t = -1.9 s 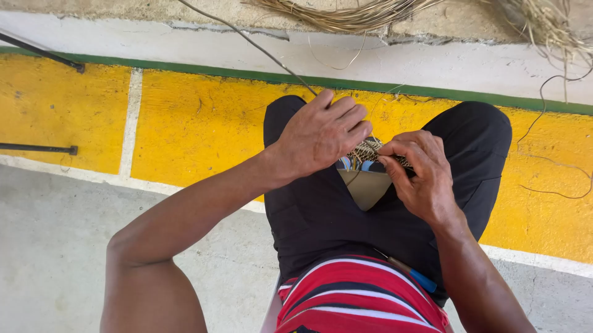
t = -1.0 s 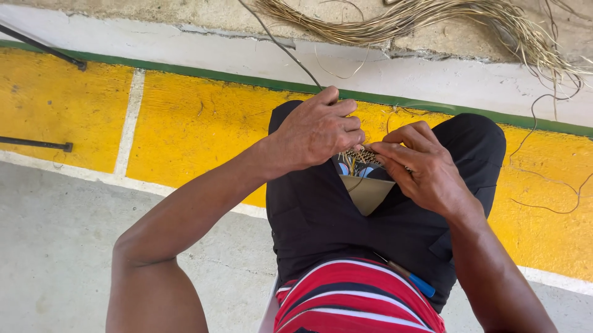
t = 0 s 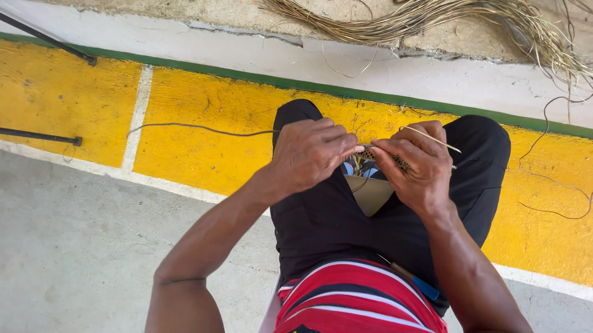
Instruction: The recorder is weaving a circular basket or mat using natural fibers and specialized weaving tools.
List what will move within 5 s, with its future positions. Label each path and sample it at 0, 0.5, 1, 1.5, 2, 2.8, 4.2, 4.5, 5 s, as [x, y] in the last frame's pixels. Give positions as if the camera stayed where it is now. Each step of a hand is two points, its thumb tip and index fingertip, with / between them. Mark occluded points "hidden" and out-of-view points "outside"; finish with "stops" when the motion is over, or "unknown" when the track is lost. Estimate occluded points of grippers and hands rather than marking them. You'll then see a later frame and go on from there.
round woven fiber basket: [369, 155] [360, 148] [364, 151] [367, 153] [373, 147] [376, 148] [389, 141] [386, 139] [382, 139]
pale weaving fiber strand: [432, 139] [449, 131] [429, 142] [440, 132] [443, 122] [447, 105] [435, 88] [453, 131] [437, 119]
left hand: [360, 155]/[351, 146] [347, 156]/[329, 158] [359, 151]/[332, 154] [362, 150]/[351, 144] [366, 156]/[351, 151] [373, 164]/[368, 158] [401, 129]/[401, 120] [400, 121]/[415, 109] [400, 119]/[417, 107]
right hand: [372, 151]/[377, 142] [375, 157]/[375, 147] [372, 160]/[373, 148] [373, 155]/[375, 145] [376, 153]/[380, 142] [385, 159]/[398, 155] [426, 102]/[421, 114] [467, 168]/[462, 160] [418, 130]/[426, 132]

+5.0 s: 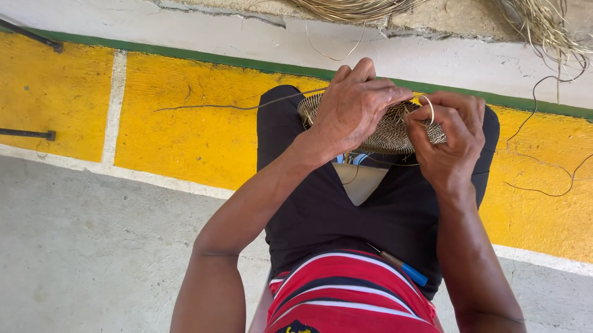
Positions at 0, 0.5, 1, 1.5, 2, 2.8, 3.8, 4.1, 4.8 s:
round woven fiber basket: [374, 127] [373, 126] [384, 129] [387, 125] [385, 125] [381, 123] [380, 125] [385, 126] [385, 123]
pale weaving fiber strand: [429, 105] [427, 106] [409, 93] [409, 92] [410, 90] [436, 96] [417, 106] [406, 102] [400, 55]
left hand: [392, 107]/[409, 94] [394, 105]/[409, 93] [396, 106]/[419, 98] [398, 99]/[410, 88] [395, 102]/[395, 93] [389, 101]/[409, 90] [391, 101]/[408, 89] [392, 103]/[412, 94] [393, 101]/[393, 92]
right hand: [410, 117]/[418, 119] [403, 110]/[413, 112] [422, 91]/[417, 85] [448, 21]/[447, 13] [409, 40]/[427, 66] [410, 114]/[419, 109] [414, 111]/[420, 98] [405, 91]/[396, 86] [404, 46]/[421, 69]

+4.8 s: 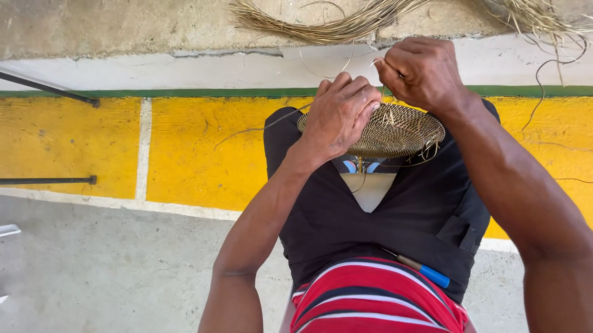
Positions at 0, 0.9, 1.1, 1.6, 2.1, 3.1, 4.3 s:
pale weaving fiber strand: [378, 67] [397, 105] [401, 98] [401, 101] [400, 103] [384, 85] [389, 109]
right hand: [381, 58]/[401, 76] [390, 122]/[397, 116] [389, 114]/[398, 109] [387, 109]/[395, 107] [386, 110]/[394, 107] [384, 90]/[377, 77] [388, 116]/[392, 111]

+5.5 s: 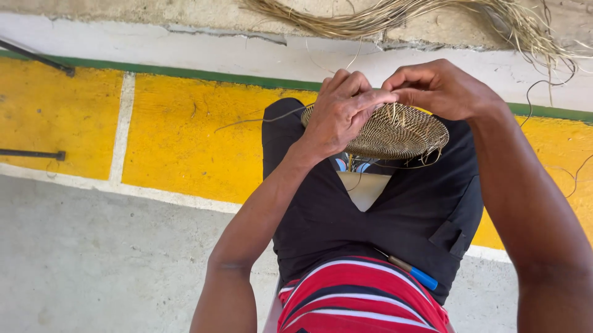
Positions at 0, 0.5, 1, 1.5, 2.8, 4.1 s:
pale weaving fiber strand: [394, 104] [390, 95] [386, 85] [395, 106] [387, 102] [374, 72]
left hand: [378, 108]/[396, 98] [380, 104]/[382, 96] [379, 99]/[378, 96] [373, 102]/[384, 92] [376, 107]/[392, 94] [373, 103]/[375, 97]
right hand: [394, 97]/[385, 93] [388, 83]/[385, 87] [388, 55]/[408, 76] [399, 110]/[394, 96] [387, 96]/[379, 89] [368, 71]/[395, 78]

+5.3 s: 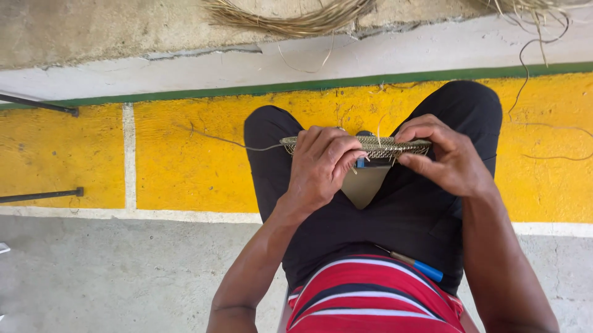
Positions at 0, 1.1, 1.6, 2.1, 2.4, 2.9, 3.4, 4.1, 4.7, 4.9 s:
round woven fiber basket: [363, 146] [362, 149] [347, 147] [349, 147] [347, 143] [350, 146] [348, 135] [349, 130] stops
pale weaving fiber strand: [379, 134] hidden [369, 145] hidden hidden hidden [373, 130] hidden hidden hidden
left hand: [364, 156]/[358, 145] [362, 162]/[348, 148] [364, 165]/[341, 166] [360, 157]/[353, 145] [361, 155]/[357, 143] [359, 149]/[357, 135] [353, 116]/[368, 105] [357, 111]/[372, 95] [357, 107]/[372, 93] [357, 106]/[375, 93]
right hand: [402, 161]/[402, 140] [379, 170]/[380, 160] [377, 164]/[380, 154] [377, 155]/[383, 143] [374, 146]/[382, 137] [372, 118]/[374, 124] [379, 124]/[371, 111] [378, 111]/[383, 104] [379, 109]/[384, 106] [381, 116]/[382, 108]

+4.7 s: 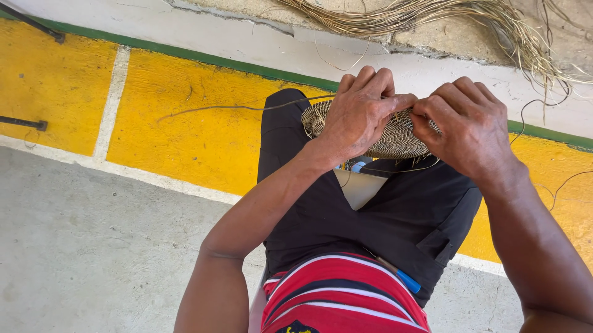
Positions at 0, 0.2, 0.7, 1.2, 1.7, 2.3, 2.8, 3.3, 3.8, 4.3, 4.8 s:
pale weaving fiber strand: hidden hidden hidden hidden hidden hidden [406, 105] [401, 101] [394, 101] [396, 117] hidden
left hand: [394, 111]/[414, 101] [395, 110]/[417, 101] [399, 110]/[418, 103] [396, 109]/[415, 102] [397, 113]/[417, 103] [397, 109]/[415, 102] [389, 112]/[420, 103] [399, 111]/[398, 103] [395, 112]/[394, 102] [386, 109]/[399, 101] [390, 108]/[410, 98]
right hand: [415, 117]/[423, 115] [416, 123]/[423, 115] [424, 125]/[427, 116] [415, 128]/[417, 113] [419, 123]/[427, 113] [406, 114]/[417, 107] [407, 104]/[394, 97] [410, 98]/[397, 95] [405, 96]/[404, 107] [408, 119]/[401, 110] [416, 110]/[419, 104]

